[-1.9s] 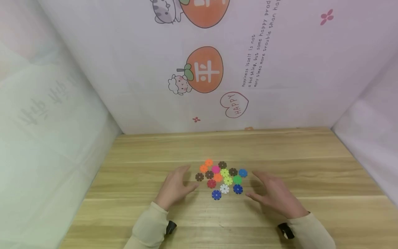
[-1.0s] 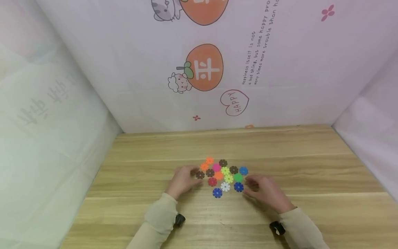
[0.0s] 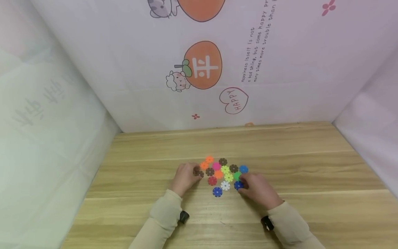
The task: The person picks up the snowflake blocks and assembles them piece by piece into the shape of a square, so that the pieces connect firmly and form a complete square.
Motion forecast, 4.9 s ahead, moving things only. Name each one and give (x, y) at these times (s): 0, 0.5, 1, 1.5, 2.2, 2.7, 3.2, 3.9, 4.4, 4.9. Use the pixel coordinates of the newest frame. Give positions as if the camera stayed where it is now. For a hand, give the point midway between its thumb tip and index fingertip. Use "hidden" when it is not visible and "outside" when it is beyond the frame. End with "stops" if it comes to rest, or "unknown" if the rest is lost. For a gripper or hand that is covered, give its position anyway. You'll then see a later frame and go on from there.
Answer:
brown snowflake block: (199, 173) (199, 176) (201, 181) (203, 181) (210, 184) (208, 186) (199, 184) stops
dark blue snowflake block: (239, 185) (239, 185) (238, 187) (233, 179) (220, 184) (215, 187) (208, 184) stops
left hand: (205, 175) (205, 180) (205, 181) (208, 179) (214, 182) (213, 185) (204, 182) stops
right hand: (243, 189) (243, 187) (242, 188) (237, 182) (224, 186) (220, 189) (220, 192) (219, 193) (220, 193) (223, 188)

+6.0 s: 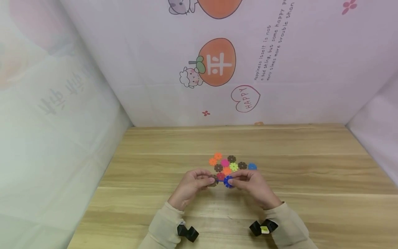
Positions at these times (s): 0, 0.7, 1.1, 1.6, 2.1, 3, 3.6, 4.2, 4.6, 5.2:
right hand: (233, 180) (232, 179) (239, 180) (242, 184) (236, 181) (236, 180) (242, 179) (241, 182) stops

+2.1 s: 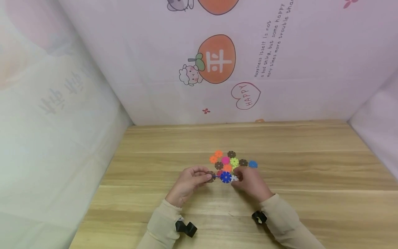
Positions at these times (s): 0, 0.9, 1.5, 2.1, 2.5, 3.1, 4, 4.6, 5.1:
brown snowflake block: (211, 177) (211, 177) (211, 176) (211, 176) (210, 176) (211, 177) (212, 180) (214, 185) (214, 196)
dark blue snowflake block: (218, 177) (218, 177) (218, 177) (217, 176) (217, 176) (218, 177) (219, 179) (221, 184) (219, 193)
dark blue snowflake block: (226, 177) (226, 177) (225, 177) (225, 176) (225, 176) (225, 177) (226, 181) (228, 183) (225, 189)
left hand: (215, 175) (215, 175) (215, 175) (214, 174) (214, 174) (215, 175) (215, 178) (217, 181) (226, 186)

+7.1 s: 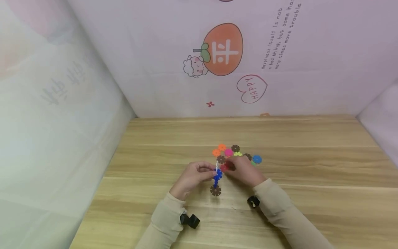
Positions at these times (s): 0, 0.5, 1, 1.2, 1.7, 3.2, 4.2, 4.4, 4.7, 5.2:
brown snowflake block: (215, 191) (215, 191) (215, 190) (214, 190) (215, 192) (213, 194) (221, 198) (219, 198) (220, 201) (219, 202)
dark blue snowflake block: (216, 183) (216, 182) (216, 182) (215, 183) (216, 184) (217, 188) (222, 192) (221, 192) (220, 194) (219, 195)
dark blue snowflake block: (218, 174) (218, 175) (218, 174) (217, 175) (218, 176) (222, 181) (224, 185) (222, 184) (221, 187) (219, 188)
white snowflake block: (217, 166) (218, 166) (217, 166) (217, 167) (219, 168) (224, 173) (224, 177) (223, 178) (220, 179) (219, 180)
left hand: (220, 172) (220, 173) (220, 172) (220, 173) (222, 174) (225, 178) (227, 180) (226, 176) (225, 173) (224, 174)
right hand: (228, 169) (226, 170) (225, 171) (227, 169) (232, 165) (229, 164) (229, 168) (228, 169) (226, 170) (239, 169)

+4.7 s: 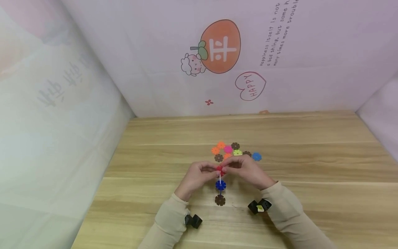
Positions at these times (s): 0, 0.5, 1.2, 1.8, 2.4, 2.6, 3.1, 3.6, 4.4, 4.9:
yellow snowflake block: hidden hidden (240, 162) (239, 162) (236, 166) (234, 168) (230, 173) (227, 170) stops
right hand: (225, 169) (238, 168) (246, 163) (243, 163) (240, 168) (238, 171) (234, 175) (231, 173) (232, 171) (255, 162)

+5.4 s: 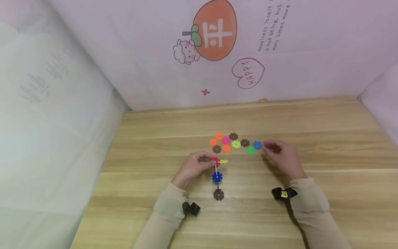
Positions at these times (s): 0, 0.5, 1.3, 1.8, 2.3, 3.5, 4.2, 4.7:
light blue snowflake block: (257, 145) (257, 145) (258, 144) (262, 145) (258, 151) (233, 162) (232, 161) (229, 162)
right hand: (267, 147) (268, 144) (261, 144) (264, 145) (262, 151) (237, 161) (236, 160) (233, 161)

